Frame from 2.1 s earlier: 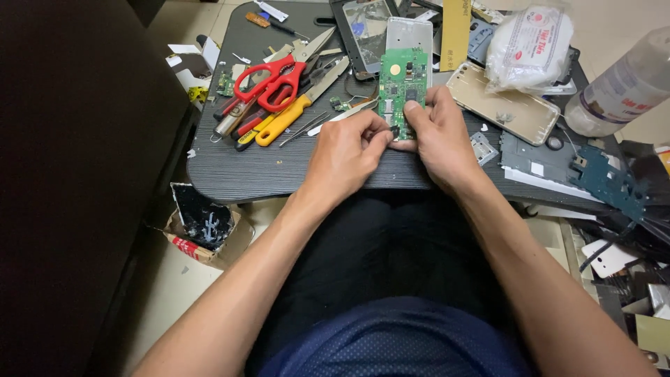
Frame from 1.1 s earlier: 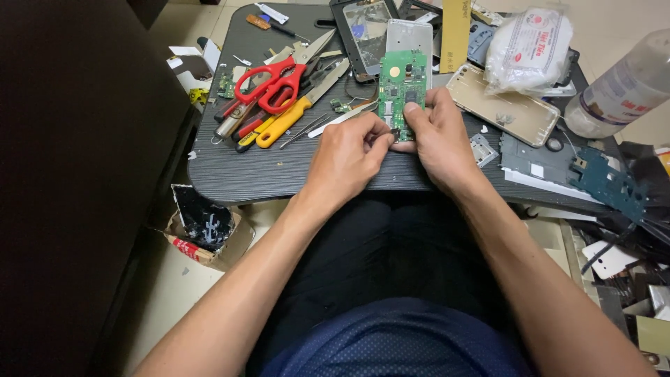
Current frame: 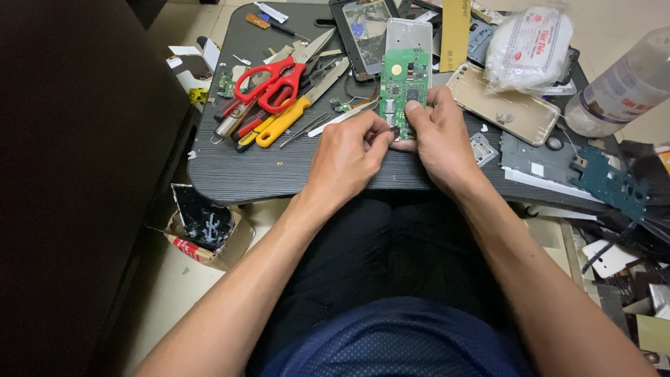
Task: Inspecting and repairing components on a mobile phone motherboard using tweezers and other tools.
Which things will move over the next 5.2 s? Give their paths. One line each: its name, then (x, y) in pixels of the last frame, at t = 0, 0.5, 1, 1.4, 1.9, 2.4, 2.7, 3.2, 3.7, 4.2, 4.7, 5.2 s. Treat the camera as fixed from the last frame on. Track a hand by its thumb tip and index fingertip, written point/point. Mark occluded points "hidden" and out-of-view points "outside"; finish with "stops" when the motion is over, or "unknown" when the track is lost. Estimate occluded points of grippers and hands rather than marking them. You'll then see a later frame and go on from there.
green phone motherboard: (403, 93) (406, 93) (407, 92) (407, 90) (428, 46) (425, 54) (442, 54) (467, 53) (472, 51) (453, 34) (450, 38) (469, 32)
razor blade: (394, 130) (394, 129) (394, 126) (395, 126) (386, 95) (387, 95) (393, 88) (422, 60) (434, 63) (409, 46) (405, 60) (400, 50)
left hand: (386, 138)/(388, 139) (386, 137)/(387, 138) (386, 134)/(388, 135) (388, 136)/(390, 136) (377, 104)/(382, 102) (378, 105)/(382, 98) (382, 98)/(393, 90) (409, 69)/(422, 56) (420, 77)/(431, 64) (394, 60)/(405, 48) (393, 71)/(404, 57) (384, 56)/(400, 44)
right hand: (414, 104)/(417, 101) (416, 102)/(419, 99) (415, 100)/(420, 94) (413, 99)/(418, 94) (433, 72)/(435, 59) (432, 76)/(436, 64) (434, 73)/(447, 64) (463, 72)/(470, 69) (472, 64)/(477, 55) (457, 47)/(459, 40) (457, 63)/(462, 47) (463, 52)/(473, 39)

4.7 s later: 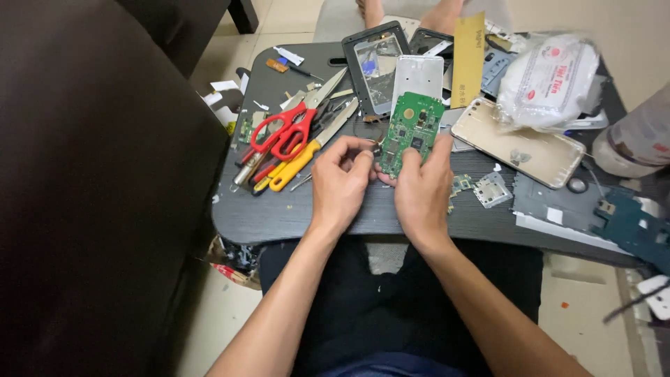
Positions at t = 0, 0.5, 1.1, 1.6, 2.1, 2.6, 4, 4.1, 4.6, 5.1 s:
green phone motherboard: (410, 135) (421, 136) (407, 141) (405, 143) (393, 145) (384, 150) (393, 147) stops
razor blade: (376, 151) (370, 144) (379, 157) (377, 163) (370, 167) (368, 179) (370, 175) stops
left hand: (366, 159)/(375, 147) (358, 149)/(370, 139) (375, 166)/(376, 158) (372, 173)/(374, 166) (365, 175)/(370, 168) (362, 188)/(367, 182) (361, 180)/(367, 174) (360, 180)/(368, 173) (363, 181)/(365, 175) (359, 176)/(363, 172)
right hand: (416, 155)/(421, 140) (417, 152)/(426, 139) (402, 144)/(409, 139) (401, 145)/(408, 140) (393, 148)/(395, 143) (387, 153)/(387, 146) (394, 149)/(395, 142) stops

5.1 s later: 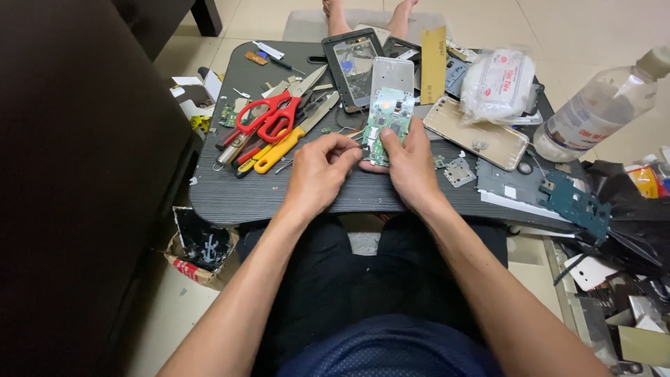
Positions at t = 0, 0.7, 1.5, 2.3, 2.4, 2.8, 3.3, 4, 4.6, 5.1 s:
green phone motherboard: (388, 127) (388, 128) (388, 127) (386, 128) (387, 128) (388, 127) (386, 127) (406, 129) (406, 128) (401, 128)
razor blade: (364, 150) (368, 156) (369, 157) (367, 157) (368, 157) (369, 159) (369, 159) (361, 155) (358, 171) (358, 171)
left hand: (355, 155)/(359, 152) (361, 161)/(365, 157) (362, 159)/(364, 159) (360, 160)/(364, 157) (360, 161)/(364, 159) (362, 162)/(366, 159) (362, 162)/(366, 158) (356, 161)/(358, 157) (346, 150)/(343, 143) (343, 146)/(349, 136)
right hand: (388, 127)/(391, 122) (389, 128)/(392, 122) (389, 128)/(392, 122) (380, 130)/(384, 126) (388, 130)/(389, 124) (387, 127)/(391, 123) (388, 129)/(389, 123) (399, 132)/(413, 118) (402, 128)/(411, 114) (393, 130)/(420, 112)

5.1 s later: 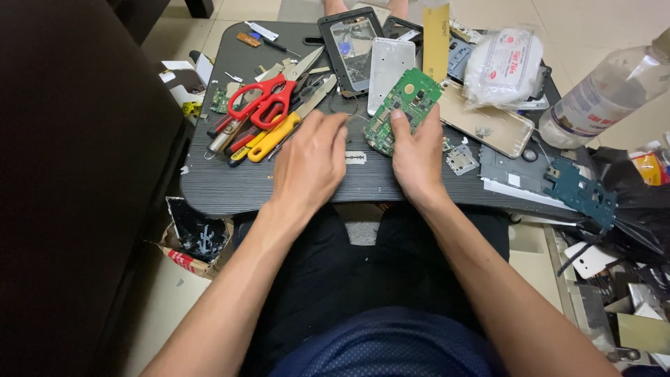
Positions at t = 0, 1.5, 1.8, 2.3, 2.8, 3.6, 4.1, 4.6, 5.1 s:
silver tweezers: (344, 119) (354, 148) (356, 148) (353, 149) (354, 148) (352, 148) (352, 147) (329, 129) (309, 137)
left hand: (340, 131)/(346, 120) (354, 152)/(353, 149) (353, 151)/(353, 148) (353, 152)/(352, 150) (352, 152)/(352, 151) (352, 151)/(351, 150) (352, 149)/(352, 149) (339, 135)/(333, 121) (349, 163)/(342, 151)
right hand: (394, 113)/(423, 94) (393, 119)/(411, 93) (393, 118)/(415, 93) (391, 118)/(415, 92) (393, 117)/(412, 93) (392, 116)/(416, 92) (392, 116)/(415, 91) (387, 113)/(414, 99) (396, 108)/(402, 97)

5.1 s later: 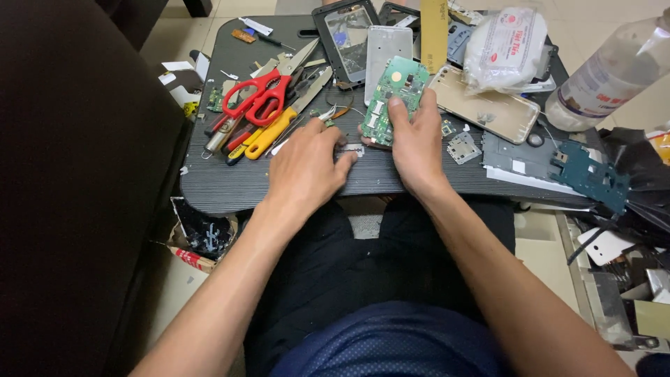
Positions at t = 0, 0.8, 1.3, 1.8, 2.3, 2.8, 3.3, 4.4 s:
green phone motherboard: (396, 101) (391, 104) (391, 105) (392, 104) (388, 106) (386, 108) (384, 109) (380, 111)
razor blade: (353, 150) (349, 144) (364, 137) (363, 137) (356, 127) stops
left hand: (346, 159)/(339, 147) (335, 155)/(335, 151) (356, 146)/(363, 139) (354, 146)/(361, 141) (348, 137)/(351, 129) (351, 137)/(353, 132) (350, 134)/(352, 132) (351, 138)/(354, 137)
right hand: (391, 100)/(397, 88) (389, 107)/(396, 93) (385, 103)/(415, 90) (385, 104)/(414, 90) (388, 108)/(393, 95) (386, 109)/(389, 100) (383, 107)/(381, 96) (382, 107)/(383, 102)

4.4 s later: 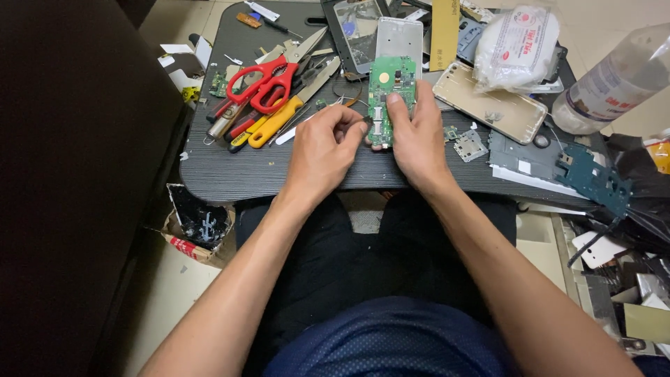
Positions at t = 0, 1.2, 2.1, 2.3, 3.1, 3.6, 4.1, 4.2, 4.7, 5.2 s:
right hand: (394, 98)/(394, 92) (389, 99)/(406, 83) (393, 100)/(395, 92) (385, 101)/(396, 88) (385, 101)/(405, 84) (393, 99)/(394, 94) stops

